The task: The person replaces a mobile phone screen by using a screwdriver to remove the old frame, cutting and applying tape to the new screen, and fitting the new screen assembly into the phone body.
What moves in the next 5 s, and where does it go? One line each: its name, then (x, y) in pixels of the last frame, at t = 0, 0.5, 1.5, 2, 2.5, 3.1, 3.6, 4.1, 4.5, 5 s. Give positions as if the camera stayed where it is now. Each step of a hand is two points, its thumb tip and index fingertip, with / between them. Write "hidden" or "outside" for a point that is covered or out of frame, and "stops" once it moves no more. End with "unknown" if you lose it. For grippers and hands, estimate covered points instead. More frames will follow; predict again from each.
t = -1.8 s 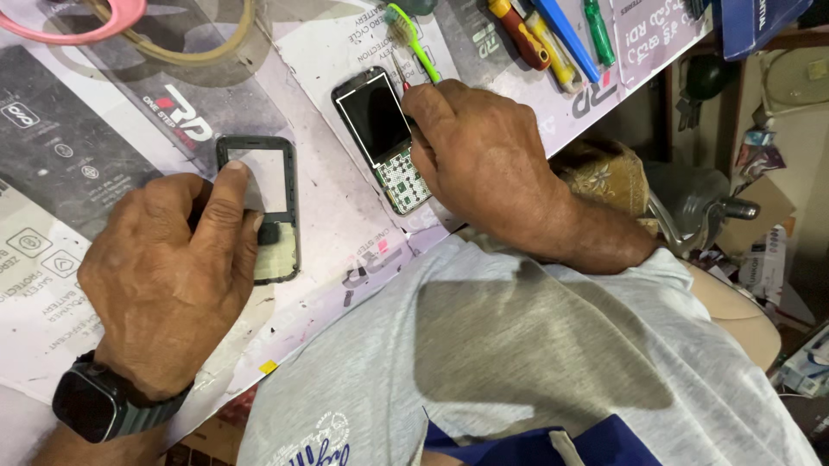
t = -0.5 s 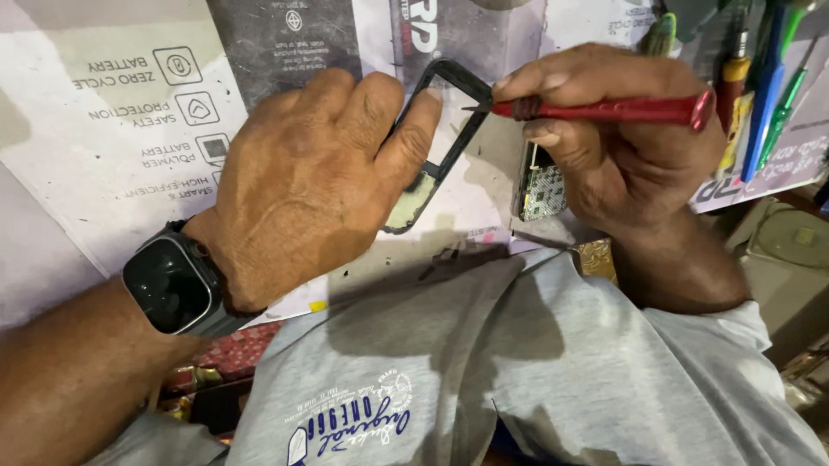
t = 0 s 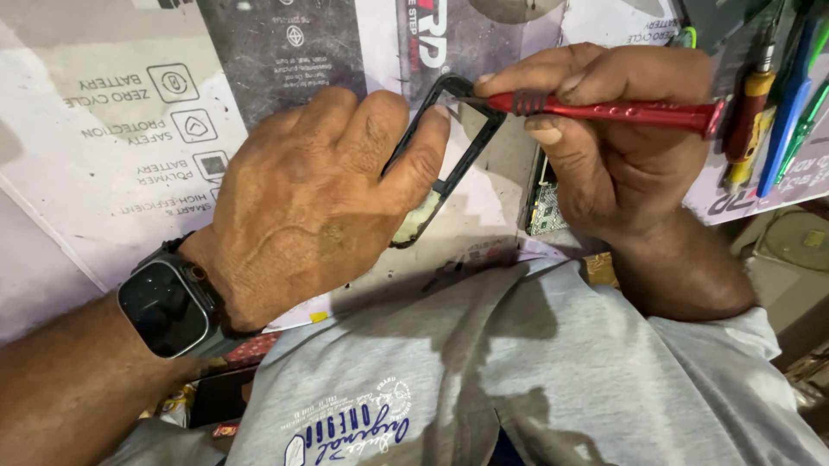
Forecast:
red precision screwdriver: (598, 111) (581, 115) (572, 123) (572, 115) (569, 115) (571, 115) (567, 118) stops
right hand: (547, 114)/(583, 79) (533, 116)/(572, 83) (520, 120)/(547, 92) (519, 111)/(547, 86) (512, 119)/(541, 90) (519, 118)/(549, 86) (509, 116)/(530, 113) (504, 117)/(524, 121) stops

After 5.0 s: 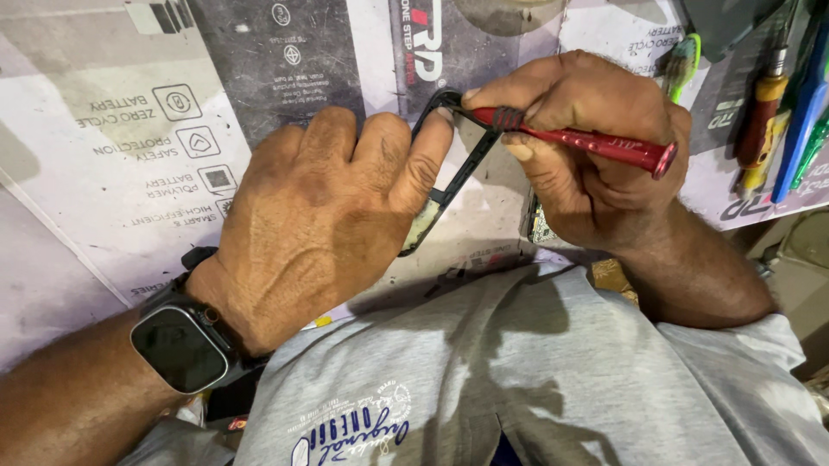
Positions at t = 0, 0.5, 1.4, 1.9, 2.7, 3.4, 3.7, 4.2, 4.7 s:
black phone front frame: (444, 172) (443, 170) (442, 171) (442, 173) (449, 179) (446, 192) (446, 206) (452, 197) (452, 207)
red precision screwdriver: (569, 136) (571, 135) (572, 130) (640, 119) (709, 115) (722, 192) stops
pink-handled scissors: hidden hidden hidden hidden hidden outside outside (459, 113) (377, 160)
roll of clear tape: (513, 9) (513, 9) (513, 9) (513, 9) (513, 9) (513, 9) (513, 9) (513, 9) (543, 22)
left hand: (384, 170)/(437, 113) (383, 171)/(435, 109) (382, 172)/(433, 114) (383, 173)/(432, 116) (393, 191)/(429, 141) (392, 203)/(420, 160) (439, 214)/(398, 186) (447, 211)/(405, 176) (449, 215)/(403, 186)
right hand: (506, 128)/(530, 131) (505, 127)/(534, 130) (504, 127)/(526, 131) (577, 111)/(617, 79) (653, 133)/(774, 52) (662, 82)/(704, 59) outside (549, 100)/(550, 85) (584, 57)/(590, 28)

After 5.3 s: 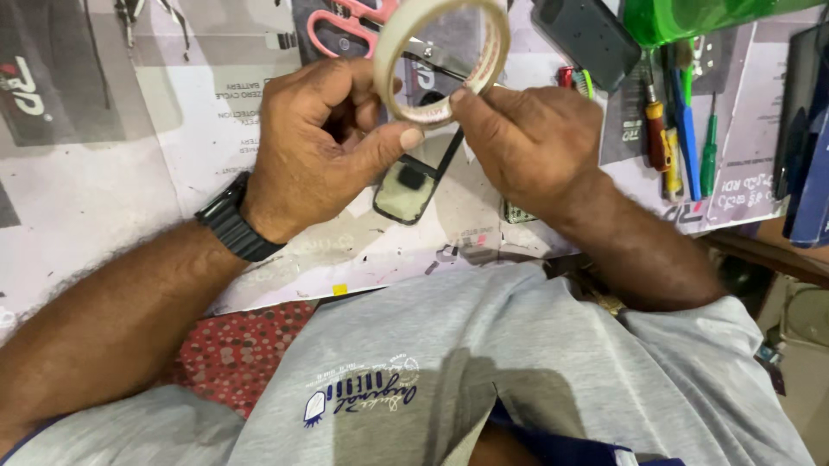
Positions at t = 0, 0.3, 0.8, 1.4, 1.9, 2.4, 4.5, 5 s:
pink-handled scissors: (395, 44) (395, 44) (395, 44) (395, 44) (395, 44) (395, 44) hidden outside
roll of clear tape: (442, 54) (421, 51) (446, 44) (452, 55) (440, 59) (436, 66) hidden hidden
left hand: (416, 132)/(387, 111) (392, 103)/(382, 85) (379, 85)/(352, 32) (392, 108)/(386, 72) (389, 119)/(384, 105) (375, 112)/(365, 114) unknown
right hand: (463, 106)/(460, 91) (466, 123)/(519, 85) (478, 105)/(498, 61) (437, 117)/(443, 73) (429, 124)/(431, 81) (425, 130)/(421, 87) unknown

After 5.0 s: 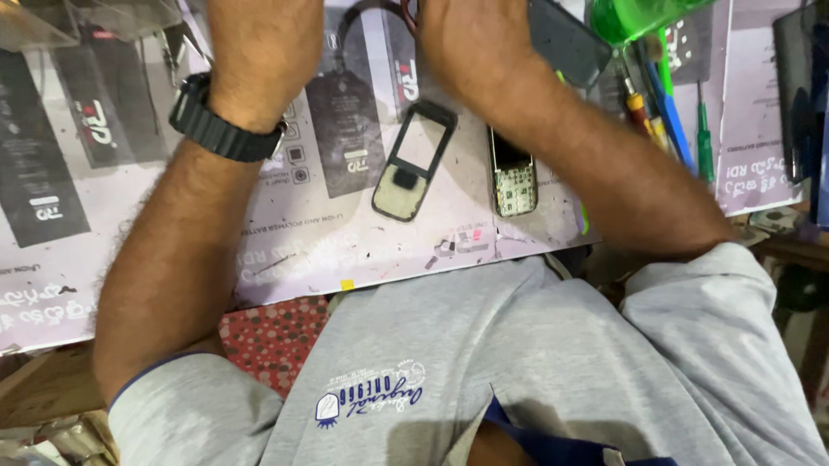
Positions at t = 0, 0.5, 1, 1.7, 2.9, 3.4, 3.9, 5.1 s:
pink-handled scissors: (411, 16) outside outside (427, 123) (478, 26) (479, 50) (484, 52) (440, 37)
roll of clear tape: hidden outside outside outside (439, 19) hidden hidden (445, 50)
right hand: (432, 10)/(431, 6) outside outside (445, 165)/(436, 143) (496, 24)/(515, 21) (500, 34)/(491, 43) (498, 38)/(495, 41) (448, 68)/(469, 35)

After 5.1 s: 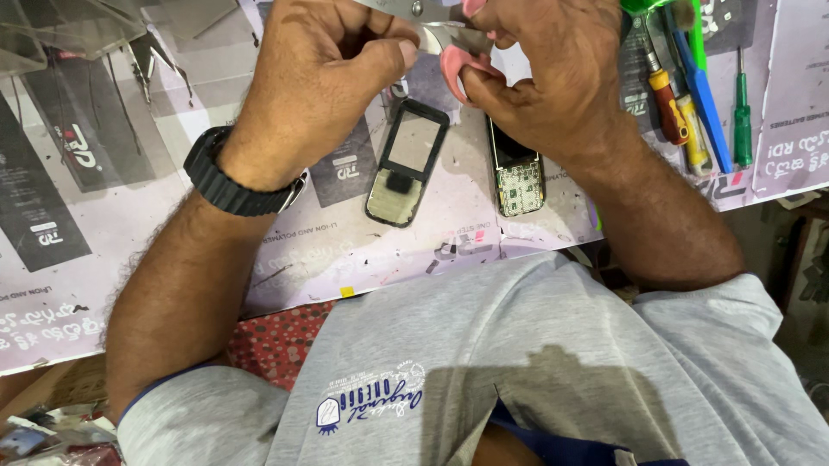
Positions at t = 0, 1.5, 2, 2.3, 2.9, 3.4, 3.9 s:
pink-handled scissors: (447, 23) (439, 43) (437, 46) (437, 40) (435, 51) (444, 35) (442, 44)
roll of clear tape: (453, 38) (449, 61) (447, 65) (444, 59) (445, 68) (437, 53) (447, 62)
left hand: (412, 41)/(408, 55) (408, 61)/(411, 72) (396, 59)/(397, 81) (398, 54)/(405, 74) (398, 63)/(389, 88) (389, 58)/(397, 69) (406, 66)/(406, 65)
right hand: (458, 55)/(481, 20) (462, 70)/(486, 42) (465, 73)/(482, 52) (479, 79)/(488, 44) (462, 78)/(484, 58) (469, 73)/(491, 45) (465, 74)/(493, 57)

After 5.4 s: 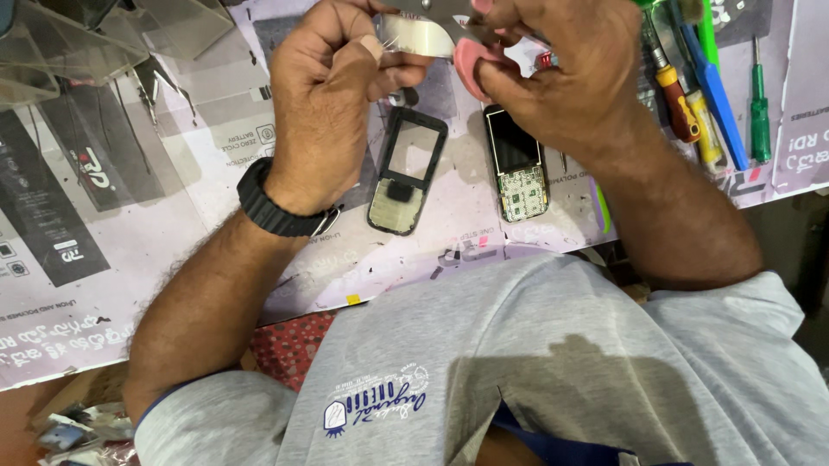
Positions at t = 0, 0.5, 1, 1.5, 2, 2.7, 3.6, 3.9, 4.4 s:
pink-handled scissors: (460, 22) (529, 75) (453, 140) (439, 121) (523, 99) (509, 80) hidden hidden hidden
roll of clear tape: (421, 35) outside outside outside (432, 0) hidden hidden hidden hidden
left hand: (365, 37)/(378, 48) (343, 6)/(368, 14) (345, 5)/(364, 22) (364, 12)/(382, 24) (348, 8)/outside unknown
right hand: (485, 45)/(500, 17) (518, 135)/(529, 65) (483, 188)/(470, 171) (463, 163)/(442, 137) (505, 147)/(515, 98) (492, 22)/(513, 13) (435, 56)/(452, 56) (440, 64)/(437, 60) (438, 64)/(443, 69)

